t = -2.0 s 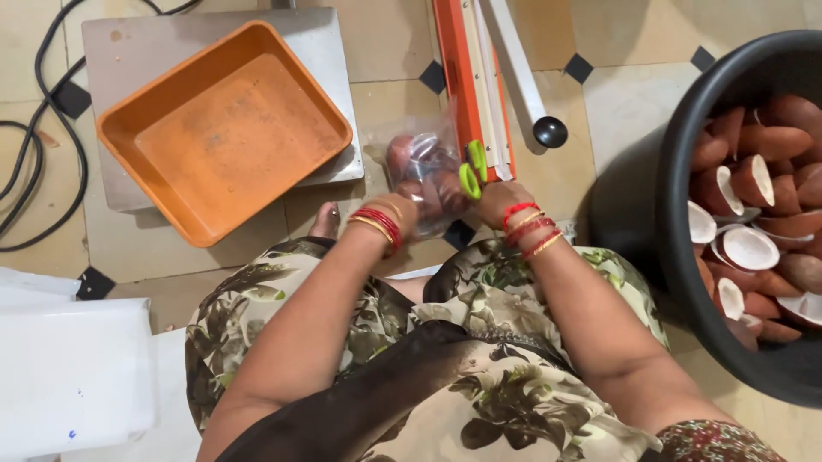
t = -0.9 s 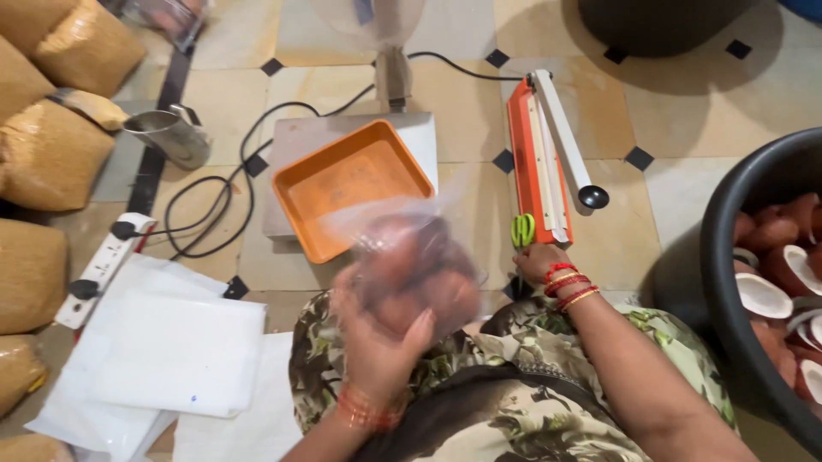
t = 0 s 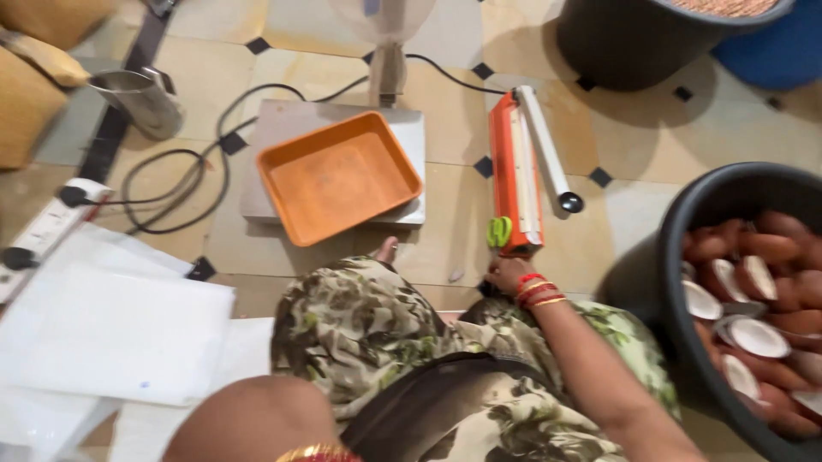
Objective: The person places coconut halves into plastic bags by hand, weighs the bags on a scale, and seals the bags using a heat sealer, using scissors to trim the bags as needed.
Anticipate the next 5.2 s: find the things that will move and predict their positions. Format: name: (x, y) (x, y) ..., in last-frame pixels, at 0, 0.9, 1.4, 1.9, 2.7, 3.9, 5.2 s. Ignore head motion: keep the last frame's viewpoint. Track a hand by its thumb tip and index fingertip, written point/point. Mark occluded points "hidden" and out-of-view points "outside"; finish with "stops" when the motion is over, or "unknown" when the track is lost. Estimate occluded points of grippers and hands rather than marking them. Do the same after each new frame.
clear plastic bag: hidden hidden hidden hidden (144, 314) (399, 245) (441, 296)
left hand: (556, 424)/(620, 409) outside (149, 421)/(151, 426) (231, 344)/(217, 337) (206, 348)/(208, 348) (446, 300)/(425, 299) (394, 324)/(416, 295)
right hand: (486, 276)/(491, 272) (470, 270)/(472, 266) (479, 266)/(482, 258) (497, 271)/(502, 262) (496, 269)/(498, 262) (475, 285)/(482, 238) (661, 275)/(667, 286)

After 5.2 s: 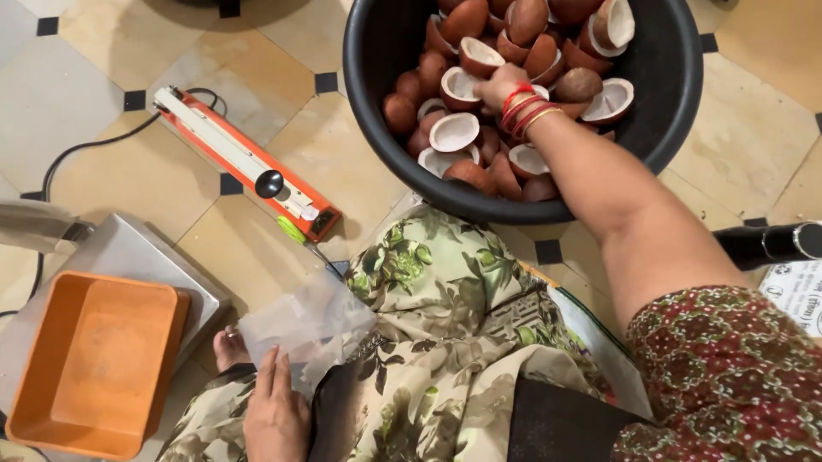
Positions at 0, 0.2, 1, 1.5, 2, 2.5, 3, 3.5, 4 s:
coconut half: (480, 55) (458, 33) (398, 49) (398, 49) (402, 50) (431, 120) (434, 121) (431, 122) (263, 367)
coconut half: hidden hidden (460, 57) (431, 113) (439, 138) (434, 138) (439, 135) (443, 130) (327, 345)
left hand: (289, 396)/(283, 356) (290, 395)/(285, 354) (295, 396)/(289, 352) (283, 399)/(277, 351) (291, 400)/(289, 356) (294, 392)/(287, 350) (291, 392)/(279, 350) (289, 371)/(266, 322) (301, 353)/(269, 302)
right hand: (473, 86)/(491, 87) (481, 34)/(468, 34) (474, 39)/(473, 36) (435, 108)/(435, 91) (415, 74)/(403, 70) (460, 118)/(450, 123) (442, 131)/(441, 98) (435, 122)/(447, 84) (309, 337)/(288, 332)

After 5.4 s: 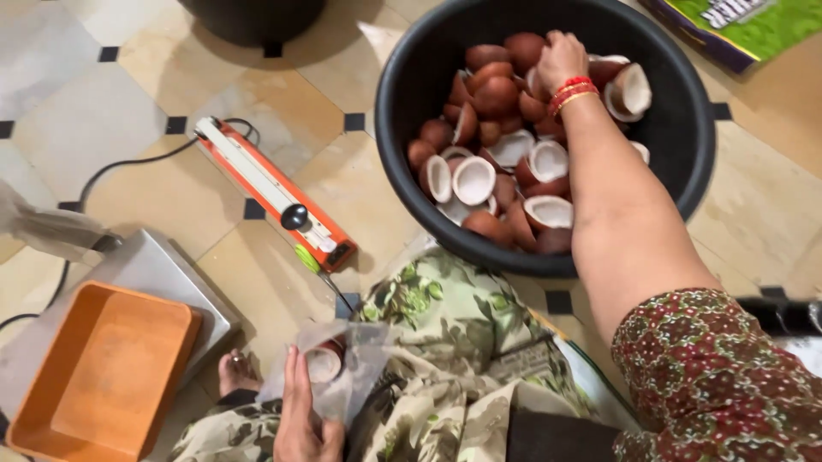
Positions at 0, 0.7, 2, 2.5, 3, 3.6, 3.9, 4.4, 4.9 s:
clear plastic bag: (331, 368) (327, 352) (306, 388) (301, 379) (278, 381) (191, 356) (147, 312) (142, 348) (149, 338)
coconut half: (322, 363) (321, 342) (306, 364) (301, 352) hidden hidden hidden hidden hidden
coconut half: (545, 77) (488, 78) (469, 117) (422, 209) (296, 353) hidden hidden hidden hidden
coconut half: (474, 181) (474, 181) (474, 181) (474, 181) (474, 181) (474, 181) (479, 172) (485, 162) (492, 163)
left hand: (320, 419)/(296, 359) (329, 395)/(300, 330) (315, 419)/(288, 356) (310, 405)/(279, 343) (332, 417)/(308, 359) (143, 358)/(92, 299) (172, 342)/(106, 320) (224, 376)/(163, 369) (251, 375)/(218, 351)
right hand: (541, 46)/(545, 37) (485, 68)/(485, 49) (480, 137)/(471, 120) (448, 236)/(433, 211) (324, 365)/(298, 344) (342, 262)/(323, 244) (467, 164)/(463, 151) (480, 156)/(478, 137) (487, 170)/(472, 148)

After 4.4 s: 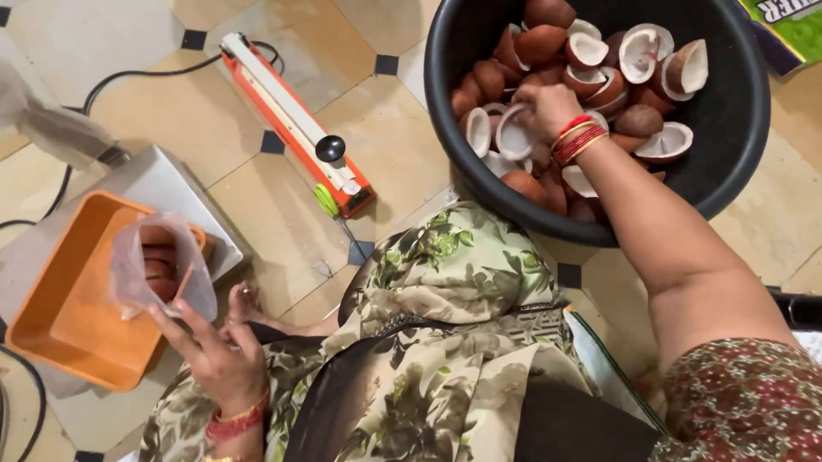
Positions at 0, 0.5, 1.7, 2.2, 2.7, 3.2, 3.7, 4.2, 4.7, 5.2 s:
clear plastic bag: (159, 267) (168, 258) (172, 245) (173, 238) (173, 238) (178, 240) (168, 228) stops
coconut half: (516, 132) (523, 134) (206, 225) (178, 230) stops
coconut half: hidden hidden hidden hidden (556, 45) (215, 247) (189, 244) (189, 244) (189, 244) (206, 243)
left hand: (235, 308)/(178, 291) (261, 311)/(233, 282) (266, 289)/(260, 279) (281, 295)/(277, 266) (288, 289)/(289, 266) (269, 284)/(251, 262) (280, 277)/(281, 274) (289, 277)/(292, 276) (296, 275)/(299, 274) (302, 276)/(303, 269)
right hand: (512, 125)/(512, 105) (517, 140)/(505, 116) (230, 210)/(223, 196) (420, 94)/(424, 84) (544, 71)/(557, 53) (258, 234)/(224, 240) (325, 240)/(301, 235) (365, 239)/(359, 236) (266, 231)/(239, 229) (237, 227)/(233, 211)

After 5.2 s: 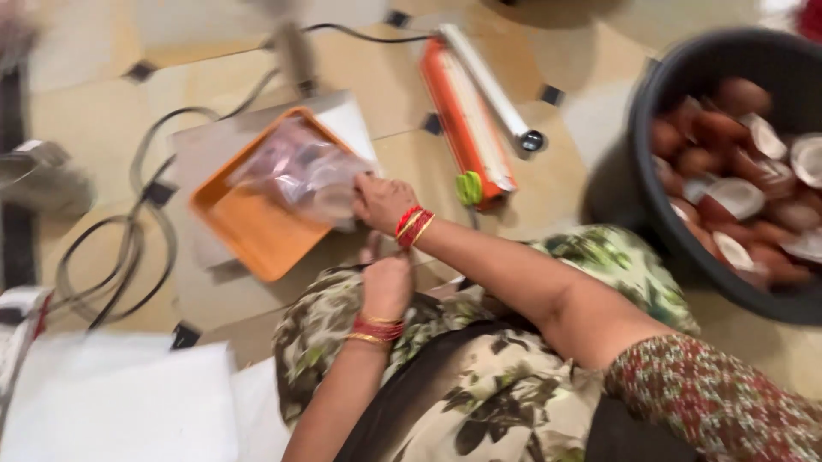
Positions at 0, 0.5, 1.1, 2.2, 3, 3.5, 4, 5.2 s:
green-handled scissors: (471, 199) (471, 199) (471, 199) (471, 199) (471, 199) (471, 199) (471, 199) (434, 218)
clear plastic bag: (306, 173) (283, 179) (283, 179) (283, 179) (283, 179) (286, 178) (300, 180) (291, 176)
coconut half: (337, 201) (793, 207) hidden hidden hidden hidden hidden hidden
small coconut scrap: (430, 253) (430, 253) (430, 253) (430, 253) (430, 253) (430, 253) (376, 228) hidden
left hand: (400, 262)/(401, 256) (387, 275)/(381, 270) (383, 273)/(383, 276) (389, 269)/(389, 273) (359, 253)/(350, 241) (308, 235)/(292, 222) (342, 241)/(324, 239) (321, 234)/(311, 235)
right hand: (361, 197)/(361, 183) (781, 193)/(795, 187) (651, 193)/(670, 179) (398, 248)/(386, 242) (440, 253)/(442, 246) (429, 270)/(410, 248) (384, 236)/(380, 227) (441, 241)/(439, 235)

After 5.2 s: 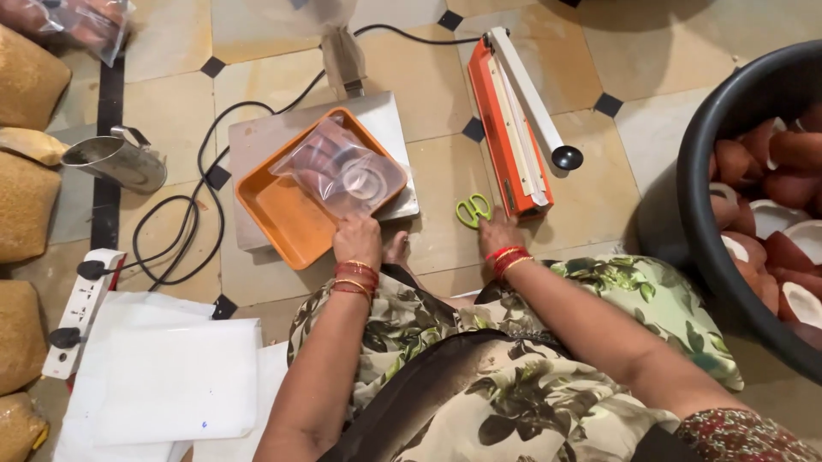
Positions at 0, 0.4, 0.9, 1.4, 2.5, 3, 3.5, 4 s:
green-handled scissors: (478, 218) (450, 278) stops
clear plastic bag: (340, 168) (361, 151) (475, 225) (470, 221) (472, 240) (457, 224) (458, 218) (458, 204)
coconut half: (362, 181) (367, 128) (489, 222) hidden hidden hidden hidden hidden
left hand: (365, 227)/(355, 227) (319, 146)/(324, 146) (424, 218)/(431, 209) (440, 226)/(448, 225) (448, 227)/(455, 228) (438, 219)/(440, 221) (436, 205)/(429, 202) (423, 187)/(428, 192)
right hand: (484, 243)/(482, 235) (464, 258)/(460, 243) (515, 209)/(515, 205) (490, 240)/(470, 228) (517, 244)/(529, 241) (536, 231)/(516, 219) (514, 208)/(525, 207) (505, 218)/(510, 207)

